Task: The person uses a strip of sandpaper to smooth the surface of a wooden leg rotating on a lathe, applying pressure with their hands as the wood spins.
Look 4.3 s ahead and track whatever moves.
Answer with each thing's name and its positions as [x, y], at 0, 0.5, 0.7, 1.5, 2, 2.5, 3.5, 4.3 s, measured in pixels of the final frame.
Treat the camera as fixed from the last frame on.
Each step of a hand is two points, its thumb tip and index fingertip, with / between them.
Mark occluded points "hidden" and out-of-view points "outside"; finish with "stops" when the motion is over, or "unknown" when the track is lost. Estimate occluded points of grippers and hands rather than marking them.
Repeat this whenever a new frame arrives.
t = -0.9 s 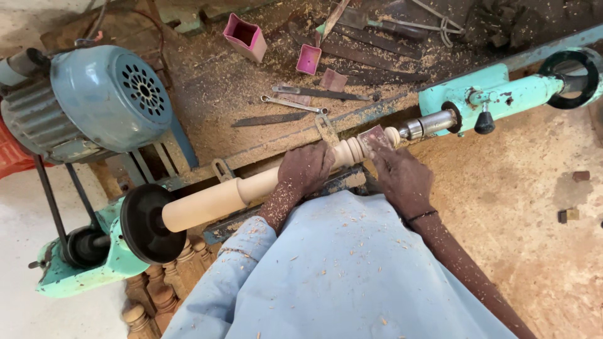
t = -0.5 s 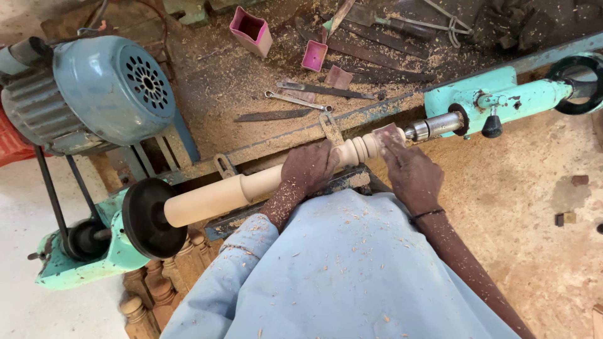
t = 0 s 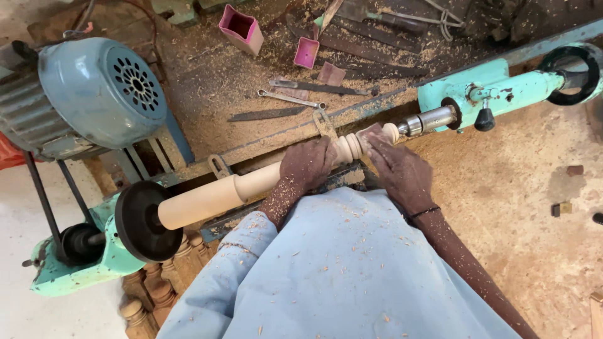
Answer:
reddish sandpaper strip: [373, 137] [396, 161] [375, 133] [364, 130] [375, 120] [367, 127] stops
left hand: [333, 148]/[325, 143] [378, 122]/[377, 118] [374, 121]/[373, 116] [364, 126]/[364, 119] [363, 122]/[363, 112] [353, 129]/[354, 119] [353, 131]/[351, 121] [360, 126]/[354, 120]
right hand: [369, 155]/[370, 138] [387, 140]/[380, 140] [372, 149]/[378, 117] [365, 140]/[366, 125] [374, 134]/[376, 120] [364, 142]/[368, 127] stops

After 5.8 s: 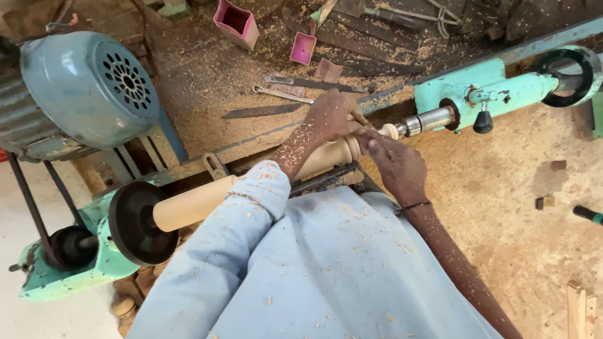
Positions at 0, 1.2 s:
right hand: [372, 145]/[372, 135] [356, 147]/[359, 134]

